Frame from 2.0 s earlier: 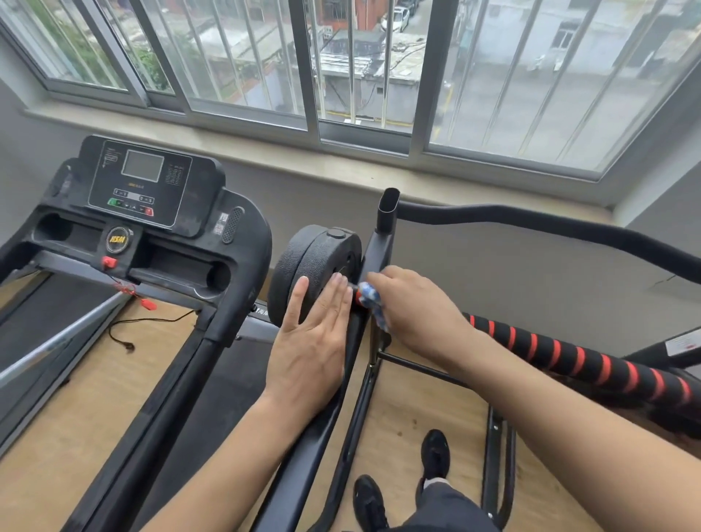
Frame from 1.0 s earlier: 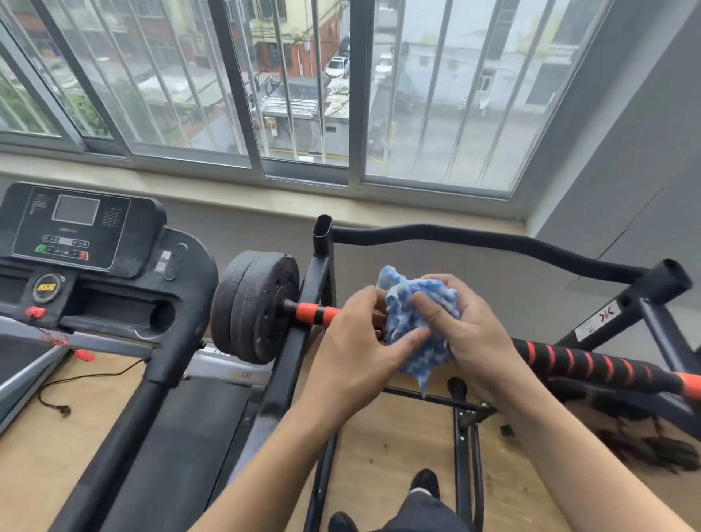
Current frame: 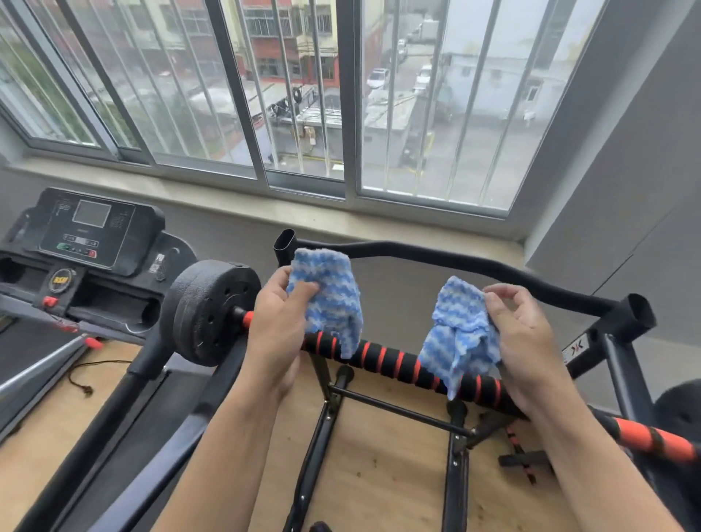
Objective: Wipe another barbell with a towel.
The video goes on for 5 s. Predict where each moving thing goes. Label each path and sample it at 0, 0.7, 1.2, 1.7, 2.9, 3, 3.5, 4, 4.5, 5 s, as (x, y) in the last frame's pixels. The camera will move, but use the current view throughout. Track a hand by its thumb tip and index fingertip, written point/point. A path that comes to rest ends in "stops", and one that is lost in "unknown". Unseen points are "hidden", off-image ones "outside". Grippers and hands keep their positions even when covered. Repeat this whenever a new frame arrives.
blue and white towel: (458, 332) (419, 334) (438, 326) (438, 312) (380, 322) (357, 315) (305, 329) (318, 314) (334, 299) (323, 309)
black and red barbell: (407, 367) (407, 367) (407, 367) (407, 367) (407, 367) (373, 366) (383, 366) (391, 362) (398, 347) (404, 345)
left hand: (314, 284)/(319, 274) (380, 274)/(378, 254) (411, 307)/(417, 293) (459, 336)/(415, 285) (291, 359)/(298, 339) (280, 342)/(288, 319) (283, 329)/(290, 319) (294, 335)/(301, 316) (308, 326)/(314, 300) (312, 311)/(320, 305)
right hand: (489, 293)/(482, 292) (439, 323)/(433, 306) (462, 305)/(439, 294) (459, 290)/(436, 296) (358, 305)/(372, 290) (340, 303)/(346, 294) (305, 334)/(297, 320) (310, 316)/(312, 308) (321, 297)/(326, 289) (311, 315)/(316, 308)

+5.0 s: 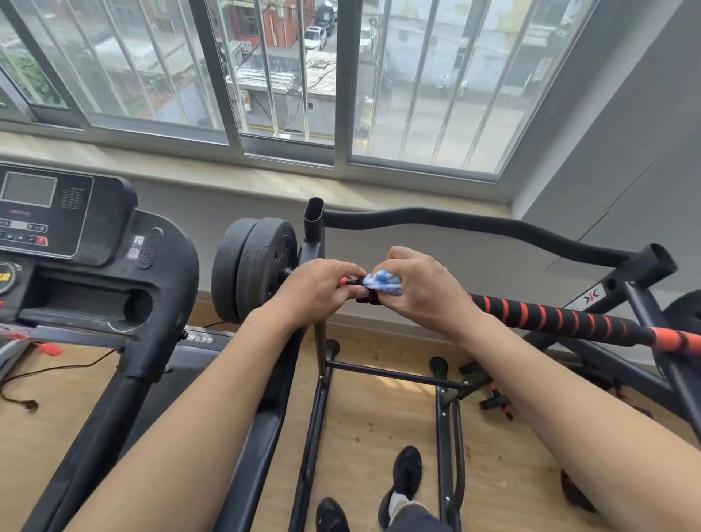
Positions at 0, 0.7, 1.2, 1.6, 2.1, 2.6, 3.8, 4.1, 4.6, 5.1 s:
blue and white towel: (383, 282) (385, 276) (382, 267) (386, 259) (387, 281) (382, 274) (397, 266) (402, 262) (403, 276) (401, 272)
black and red barbell: (496, 309) (494, 303) (490, 296) (490, 291) (487, 294) (484, 289) (483, 286) (483, 280) (483, 288) (477, 287)
left hand: (364, 286)/(368, 278) (367, 282)/(361, 292) (364, 283)/(362, 279) (363, 285)/(356, 268) (358, 285)/(351, 283) (356, 282)/(356, 276) (377, 277)/(375, 261) (385, 274)/(376, 264) (383, 284)/(368, 291) (380, 290)/(371, 277)
right hand: (372, 289)/(373, 281) (375, 282)/(376, 280) (374, 270)/(375, 268) (374, 263)/(378, 260) (375, 290)/(374, 279) (374, 281)/(374, 268) (387, 271)/(389, 265) (388, 268)/(392, 263) (391, 285)/(391, 278) (389, 276)/(391, 271)

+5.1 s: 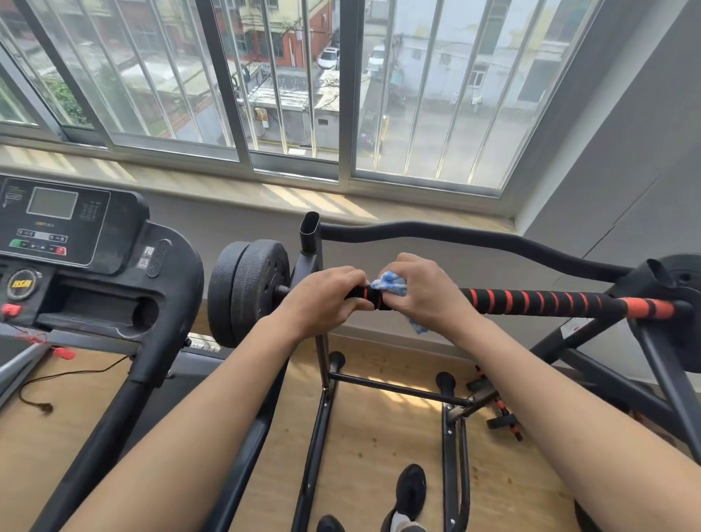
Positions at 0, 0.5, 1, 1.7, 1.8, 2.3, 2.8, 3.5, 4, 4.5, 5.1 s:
blue and white towel: (390, 284) (389, 278) (394, 280) (393, 279) (394, 274) (414, 266) (399, 281) (402, 268) (401, 264) (407, 267) (408, 259)
black and red barbell: (473, 301) (472, 299) (476, 301) (472, 298) (473, 297) (470, 295) (465, 294) (466, 292) (473, 287) stops
left hand: (370, 301)/(362, 289) (365, 311)/(366, 290) (372, 302)/(363, 302) (373, 296)/(365, 295) (370, 307)/(368, 280) (372, 291)/(363, 281) (377, 298)/(367, 281) (374, 287)/(372, 275) (381, 284)/(374, 267) (379, 270)/(377, 271) (386, 288)/(372, 271)
right hand: (378, 288)/(380, 284) (377, 280)/(384, 281) (384, 284)/(386, 280) (382, 282)/(383, 277) (382, 274)/(385, 270) (401, 266)/(401, 262) (390, 286)/(390, 275) (391, 272)/(391, 266) (391, 266)/(391, 259) (396, 273)/(396, 268) (399, 267)/(396, 260)

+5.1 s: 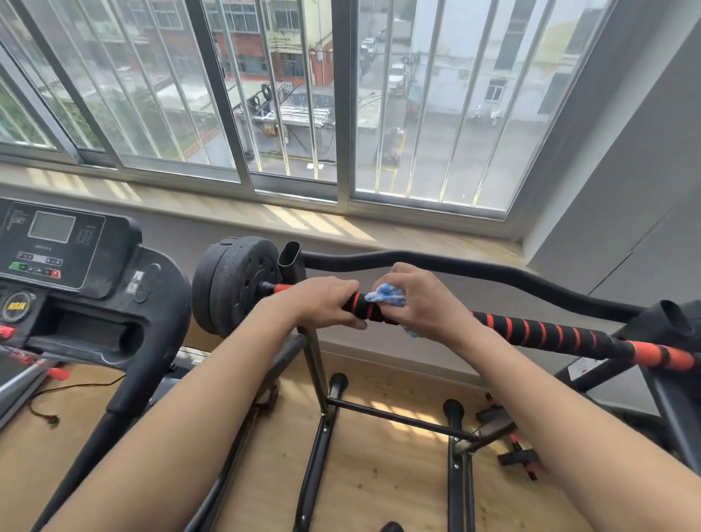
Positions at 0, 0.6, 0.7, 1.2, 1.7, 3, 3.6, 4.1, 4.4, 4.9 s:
blue and white towel: (387, 295) (382, 294) (381, 286) (382, 295) (400, 287) (395, 283) (394, 283) (397, 293) (393, 293) (392, 286)
black and red barbell: (460, 321) (455, 316) (453, 315) (445, 317) stops
left hand: (365, 324)/(351, 305) (363, 301)/(350, 295) (360, 308)/(356, 288) (361, 291)/(354, 297) (380, 315)/(360, 297) (373, 300)/(354, 298) (369, 312)/(353, 292) (373, 303)/(351, 304) (355, 283)/(337, 303) (370, 303)/(343, 304)
right hand: (376, 304)/(374, 295) (368, 298)/(372, 290) (370, 289)/(374, 287) (370, 301)/(369, 294) (389, 291)/(395, 294) (385, 284)/(392, 292) (384, 285)/(394, 292) (385, 297)/(386, 301) (381, 297)/(387, 302) (381, 287)/(394, 301)

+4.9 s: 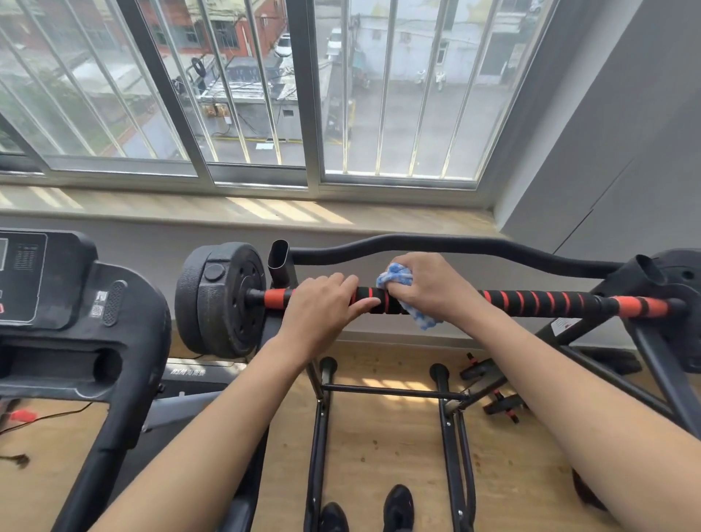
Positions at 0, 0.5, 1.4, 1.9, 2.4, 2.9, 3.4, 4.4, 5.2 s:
blue and white towel: (395, 277) (397, 275) (385, 299) (390, 285) (428, 259) (409, 281) (408, 279) (410, 281) (404, 285)
left hand: (374, 297)/(344, 300) (358, 273)/(346, 286) (357, 258)/(345, 280) (356, 259)/(349, 283) (363, 258)/(353, 282) (367, 264)/(360, 277) (364, 270)/(354, 294) (368, 266)/(354, 289) (365, 266)/(358, 287)
right hand: (385, 279)/(399, 292) (385, 277)/(393, 282) (377, 301)/(385, 298) (384, 287)/(388, 285) (410, 261)/(414, 263) (402, 287)/(400, 285) (399, 286)/(403, 286) (404, 288)/(405, 288) (396, 289)/(398, 284)

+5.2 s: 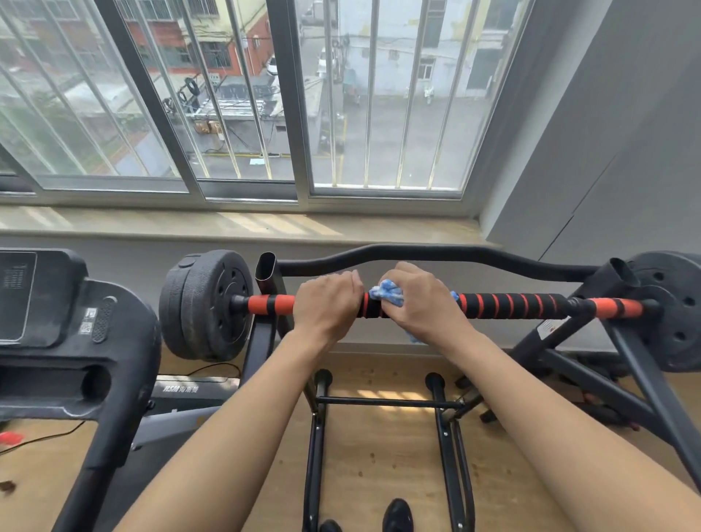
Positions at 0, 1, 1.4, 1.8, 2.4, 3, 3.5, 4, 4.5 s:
blue and white towel: (388, 292) (393, 299) (388, 304) (387, 294) (424, 281) (400, 295) (402, 295) (403, 286) (408, 295)
left hand: (350, 275)/(344, 296) (359, 269)/(343, 299) (355, 269)/(344, 298) (360, 280)/(348, 299) (366, 282)/(355, 300) (357, 292)/(353, 297) (365, 281)/(354, 303) (374, 281)/(355, 303) (370, 269)/(352, 295)
right hand: (380, 296)/(382, 291) (384, 305)/(386, 302) (380, 311)/(382, 302) (382, 301)/(388, 296) (411, 282)/(414, 281) (395, 301)/(394, 294) (394, 301)/(397, 300) (395, 290)/(405, 293) (395, 301)/(399, 299)

